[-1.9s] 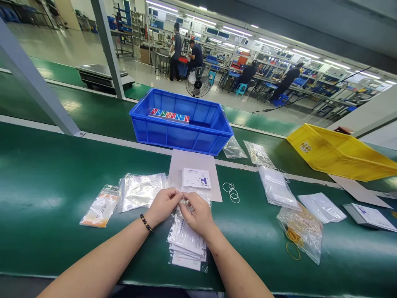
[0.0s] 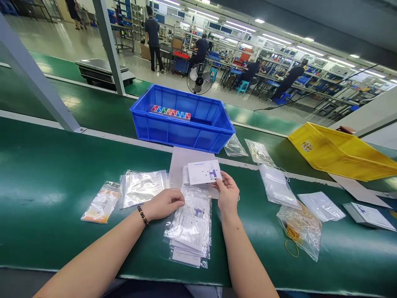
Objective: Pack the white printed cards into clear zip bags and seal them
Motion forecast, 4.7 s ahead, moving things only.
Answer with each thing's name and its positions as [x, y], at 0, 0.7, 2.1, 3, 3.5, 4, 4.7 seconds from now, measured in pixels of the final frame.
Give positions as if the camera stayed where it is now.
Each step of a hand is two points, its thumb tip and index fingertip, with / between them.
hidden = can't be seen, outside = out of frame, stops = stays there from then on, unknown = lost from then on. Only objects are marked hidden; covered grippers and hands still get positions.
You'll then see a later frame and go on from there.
stack of bagged cards: [189, 236] [189, 236] [188, 245] [200, 280] [198, 240] [206, 236] [211, 233]
white printed card: [204, 172] [186, 230] [191, 234] hidden hidden hidden hidden
left hand: [183, 202]/[182, 207] [189, 199]/[188, 195] [173, 289]/outside [191, 288]/[193, 269] [183, 225]/[181, 200] [191, 224]/[186, 193] [199, 229]/[204, 218]
right hand: [217, 178]/[219, 171] [195, 202]/[192, 199] [190, 211]/[192, 203] [213, 263]/[210, 234] [199, 238]/[215, 208] [223, 243]/[226, 201] [204, 230]/[200, 219]

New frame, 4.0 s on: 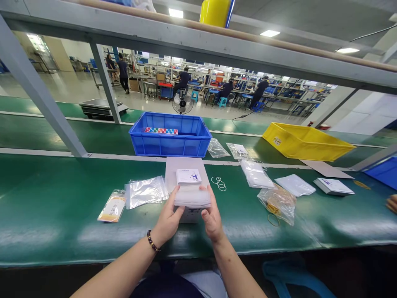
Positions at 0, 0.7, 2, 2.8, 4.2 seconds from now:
stack of bagged cards: [192, 201] [198, 206] [186, 151] stops
clear zip bag: hidden hidden hidden [152, 190] [169, 212]
left hand: [183, 202]/[178, 184] [189, 203]/[193, 196] [183, 143]/[182, 144] [158, 180]/[154, 187] [179, 186]/[179, 195]
right hand: [206, 208]/[209, 184] [197, 212]/[193, 206] [188, 151]/[187, 147] [198, 165]/[196, 167] [184, 195]/[175, 191]

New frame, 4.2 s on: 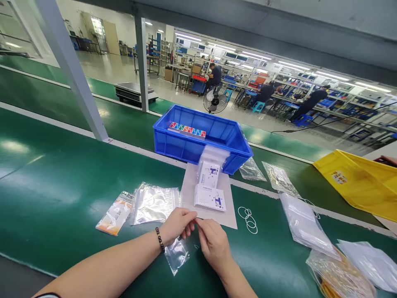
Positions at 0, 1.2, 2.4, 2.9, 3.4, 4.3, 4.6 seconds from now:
clear zip bag: [178, 248] [187, 256] [186, 267] [194, 261] [192, 265] [196, 262] [196, 262]
white printed card: [210, 197] [210, 197] [211, 223] [194, 265] [192, 270] [195, 267] [195, 267]
clear zip bag: hidden hidden hidden hidden hidden [160, 203] [167, 209]
left hand: [198, 213]/[195, 225] [196, 226]/[198, 226] [198, 229]/[195, 235] [200, 226]/[197, 227] [201, 229]/[197, 234] [170, 208]/[170, 208] [186, 208]/[181, 215]
right hand: [201, 228]/[191, 218] [202, 230]/[199, 236] [226, 213]/[224, 211] [208, 233]/[204, 223] [202, 229]/[203, 234] [203, 220]/[202, 225] [199, 218]/[196, 222]

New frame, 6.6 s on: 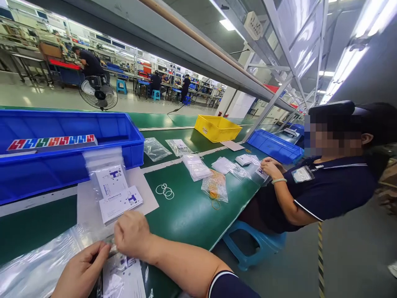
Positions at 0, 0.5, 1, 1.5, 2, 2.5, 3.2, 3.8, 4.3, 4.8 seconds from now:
clear zip bag: [109, 258] [112, 266] [122, 286] [124, 281] [120, 281] [120, 277] [119, 279] [123, 279] stops
white printed card: [121, 204] [121, 204] [123, 202] [124, 217] [119, 288] [119, 280] [118, 286] [123, 284] stops
left hand: [113, 245]/[102, 262] [97, 251]/[100, 248] [106, 251]/[101, 261] [112, 251]/[114, 258] [112, 243]/[114, 238] [107, 241]/[106, 246] [106, 243]/[105, 250] [87, 239]/[84, 251] outside unknown
right hand: [113, 231]/[115, 232] [112, 244]/[112, 251] [135, 200]/[141, 199] [139, 195]/[143, 195] [119, 239]/[121, 240] [121, 234]/[127, 235] [117, 238]/[122, 240] [122, 234]/[122, 236] [123, 221]/[127, 228] [122, 222]/[125, 229]

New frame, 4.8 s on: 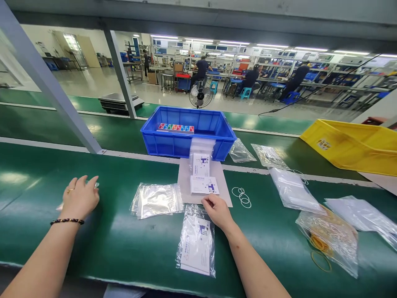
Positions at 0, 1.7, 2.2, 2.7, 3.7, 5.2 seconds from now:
orange and white packet: [65, 204] hidden hidden hidden [79, 190] [79, 190]
clear zip bag: hidden [185, 200] [186, 206] [191, 215] [196, 236] [195, 234]
white printed card: [204, 185] [204, 185] [204, 185] [204, 185] [205, 184] [196, 237]
right hand: [203, 199]/[204, 206] [188, 203]/[184, 196] [180, 206]/[182, 198] [195, 199]/[194, 202] [211, 188]/[212, 182] [201, 208]/[199, 205]

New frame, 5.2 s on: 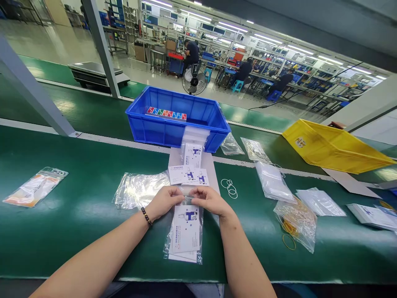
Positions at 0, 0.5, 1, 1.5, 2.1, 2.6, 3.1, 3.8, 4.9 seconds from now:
clear zip bag: [185, 225] [184, 229] [184, 235] [184, 235] [184, 235] [184, 235] [184, 235] hidden hidden
clear zip bag: hidden hidden [148, 189] [167, 201] [176, 205] [180, 203] [172, 218] [184, 221] [184, 225]
white printed card: [183, 175] [183, 175] [186, 174] [189, 175] [189, 175] [189, 175] [189, 175] [186, 174] [184, 230]
left hand: [185, 197]/[181, 201] [186, 201]/[183, 205] [161, 191]/[158, 193] [180, 196]/[170, 201] [183, 192]/[175, 201] [182, 196]/[173, 203] [177, 197]/[175, 200] [178, 182]/[177, 188] [185, 197]/[184, 194]
right hand: [192, 200]/[190, 197] [188, 200]/[189, 204] [189, 185]/[193, 176] [183, 189]/[180, 189] [183, 193]/[181, 200] [188, 186]/[186, 188] [183, 197]/[182, 203] [197, 181]/[198, 174] [191, 204]/[189, 199]

